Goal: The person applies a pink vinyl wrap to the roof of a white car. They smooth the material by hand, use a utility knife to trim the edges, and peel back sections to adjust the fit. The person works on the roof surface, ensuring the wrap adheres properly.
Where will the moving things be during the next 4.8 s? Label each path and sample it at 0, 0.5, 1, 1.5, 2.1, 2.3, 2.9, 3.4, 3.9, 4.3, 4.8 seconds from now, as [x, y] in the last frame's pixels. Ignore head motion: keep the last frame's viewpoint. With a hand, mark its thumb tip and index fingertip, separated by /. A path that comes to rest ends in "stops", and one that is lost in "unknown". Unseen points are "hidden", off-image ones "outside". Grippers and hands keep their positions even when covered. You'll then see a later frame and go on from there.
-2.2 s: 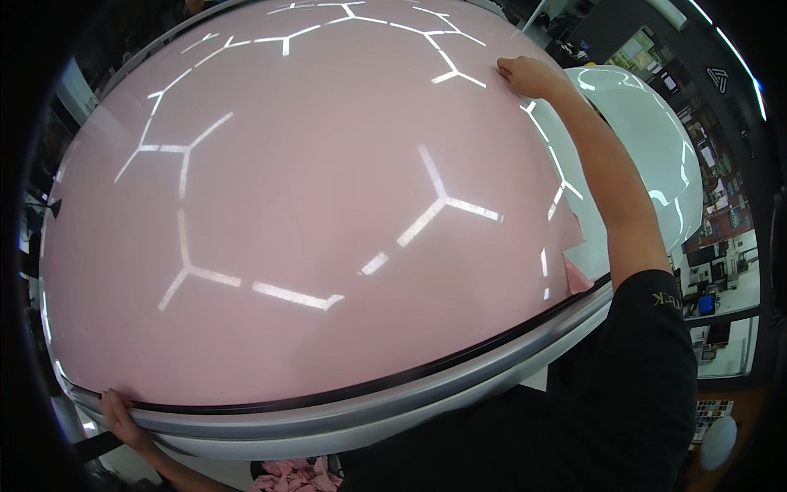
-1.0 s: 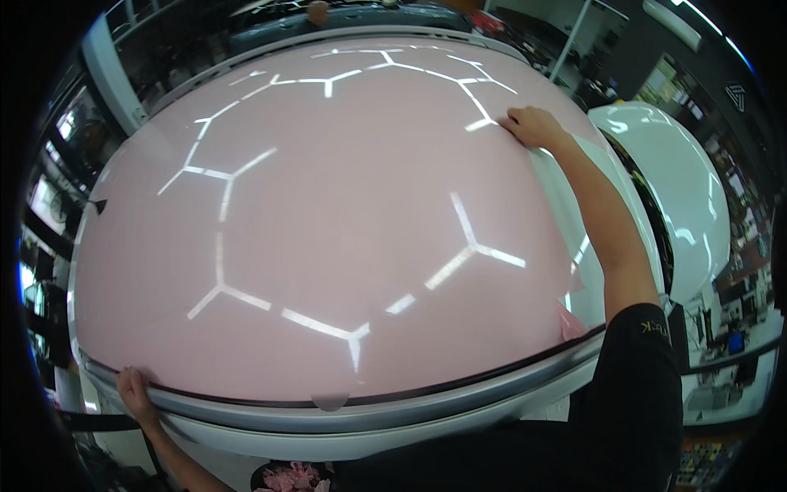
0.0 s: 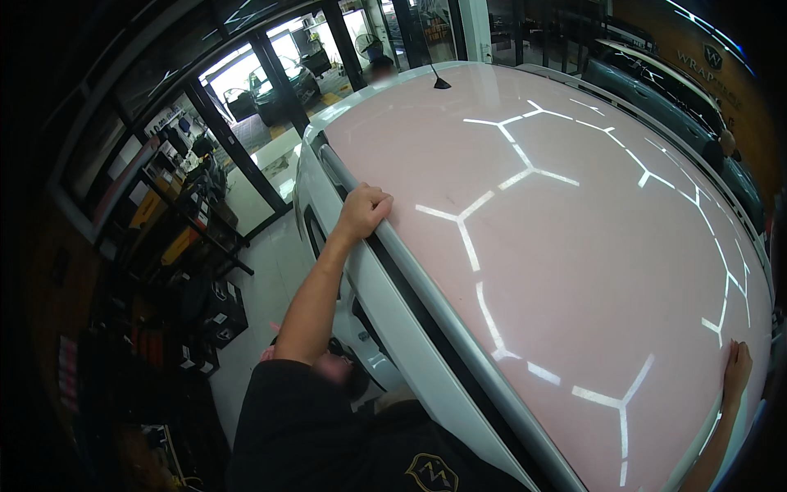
pink vinyl wrap sheet: [572, 246] [576, 251] [573, 248] [616, 310] [630, 318] [633, 320] [641, 333] [644, 345] [643, 329] [634, 331] [617, 350]
left hand: [391, 203]/[382, 210] [396, 200]/[388, 208] [394, 199]/[387, 207] [366, 189]/[358, 203] [398, 157]/[386, 172] [590, 200]/[586, 192] [726, 334]/[727, 328] [728, 332]/[725, 332] [738, 275]/[743, 260] [721, 318]/[733, 304] [722, 305]/[730, 299]
right hand: [737, 344]/[738, 355] [735, 343]/[738, 356] [736, 349]/[736, 356] [731, 344]/[732, 350] [731, 335]/[732, 344] [732, 341]/[733, 347] [730, 342]/[731, 345] [731, 346]/[732, 350] [733, 343]/[734, 348] [724, 329]/[730, 331] [722, 321]/[728, 327]

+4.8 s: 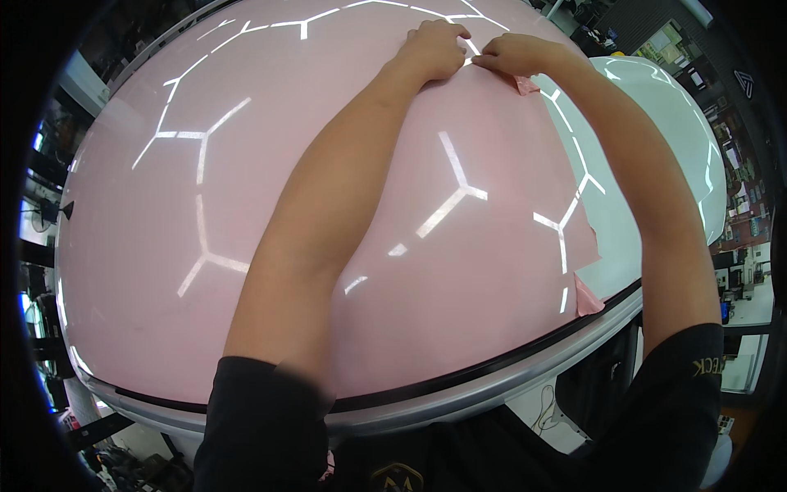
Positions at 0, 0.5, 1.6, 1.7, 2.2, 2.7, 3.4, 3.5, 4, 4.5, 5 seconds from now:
pink vinyl wrap sheet: [393, 197] [388, 208] [375, 181] [382, 179] [391, 177] [380, 173] [387, 170] [390, 168] [373, 179] [353, 175] [356, 189]
left hand: [457, 49]/[463, 35] [462, 58]/[472, 43] [473, 63]/[468, 55] [468, 64]/[466, 60] [472, 69]/[465, 60] [455, 60]/[433, 42] [450, 65]/[434, 53] [454, 66]/[432, 57] [472, 4]/outside [423, 55]/[420, 31] [434, 53]/[435, 42]
right hand: [475, 60]/[487, 57] [479, 62]/[487, 65] [482, 66]/[490, 63] [480, 65]/[489, 62] [482, 68]/[495, 66] [491, 67]/[492, 63] [490, 68]/[492, 64] [490, 70]/[492, 65] [492, 66]/[497, 54] [435, 53]/[439, 47] [446, 60]/[451, 56]

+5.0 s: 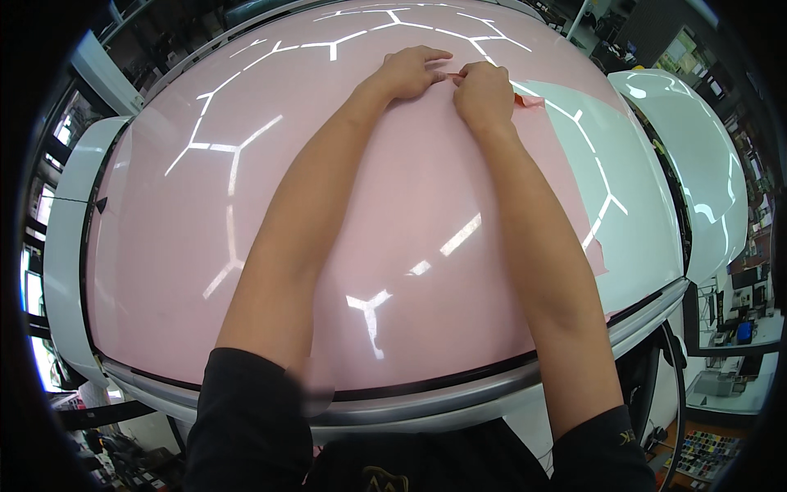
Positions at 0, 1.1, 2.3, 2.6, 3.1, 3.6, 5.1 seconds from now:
pink vinyl wrap sheet: [375, 203] [366, 204] [365, 200] [355, 216] [353, 205] [350, 210] [271, 182]
left hand: [446, 75]/[447, 64] [450, 80]/[448, 71] [445, 70]/[434, 81] [449, 85]/[436, 87] [384, 19]/[385, 14] [418, 79]/[415, 69] [420, 76]/[421, 71]
right hand: [458, 81]/[462, 77] [463, 73]/[466, 77] [463, 68]/[468, 74] [474, 68]/[470, 68] [419, 72]/[430, 49] [436, 55]/[440, 51] [436, 66]/[439, 64]

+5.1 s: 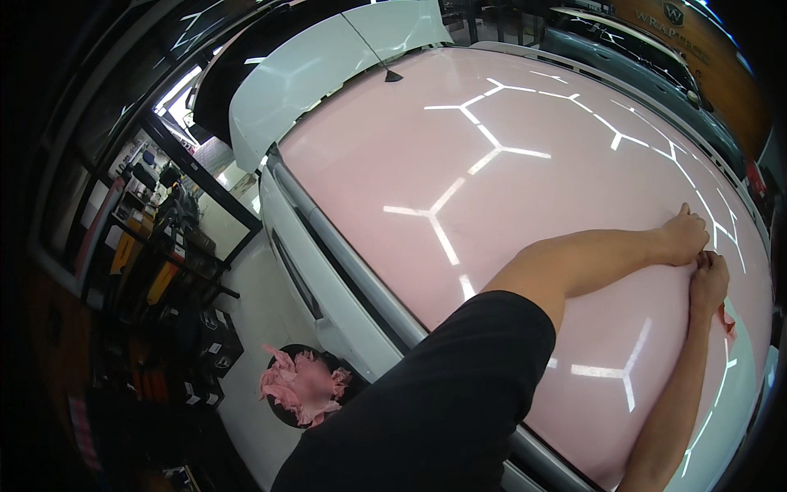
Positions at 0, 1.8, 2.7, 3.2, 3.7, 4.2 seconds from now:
pink vinyl wrap sheet: [553, 215] [545, 219] [555, 219] [603, 286] [609, 294] [617, 308]
left hand: [694, 252]/[696, 248] [693, 257]/[697, 258] [699, 263]/[701, 264] [680, 238]/[693, 224] [679, 233]/[681, 228] [681, 235]/[677, 231]
right hand: [706, 255]/[707, 253] outside unknown

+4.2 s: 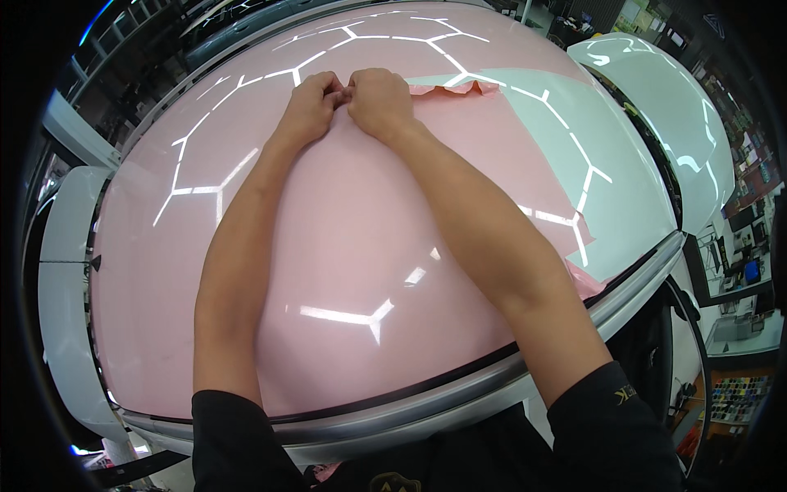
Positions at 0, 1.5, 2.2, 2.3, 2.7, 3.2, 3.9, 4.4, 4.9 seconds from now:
pink vinyl wrap sheet: [363, 209] [305, 247] [305, 243] [303, 245] [309, 255] [330, 223] [318, 232] [317, 238] [321, 238]
left hand: [344, 95]/[338, 97] [344, 98]/[344, 95] [347, 88]/[342, 98] [344, 90]/[341, 99] [350, 94]/[345, 103] [333, 95]/[324, 94] [303, 104]/[304, 106] [300, 106]/[301, 112] [297, 109]/[296, 110]
right hand: [351, 99]/[354, 97] [358, 72]/[377, 87] [356, 70]/[370, 85] [356, 72]/[371, 86] [363, 74]/[377, 89] [351, 71]/[367, 87] [312, 112]/[319, 102] [313, 105]/[320, 109] [311, 110]/[311, 109]

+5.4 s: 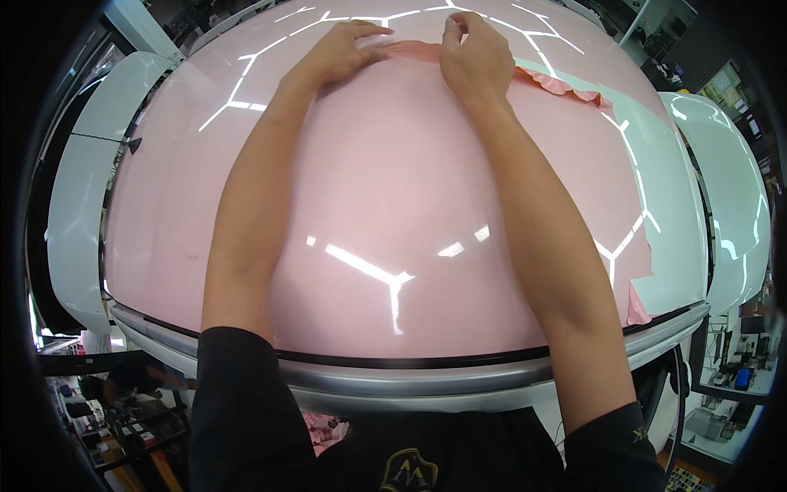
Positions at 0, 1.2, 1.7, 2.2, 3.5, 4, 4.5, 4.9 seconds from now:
pink vinyl wrap sheet: [387, 184] [399, 185] [419, 174] [460, 178] hidden hidden hidden [422, 172]
left hand: [383, 49]/[384, 33] [396, 41]/[391, 47] [378, 18]/[374, 16] [418, 53]/[417, 48] unknown
right hand: [451, 23]/[454, 17] [407, 49]/[411, 28] [627, 250]/[645, 214] [604, 322]/[607, 330] [635, 318]/[624, 325] unknown

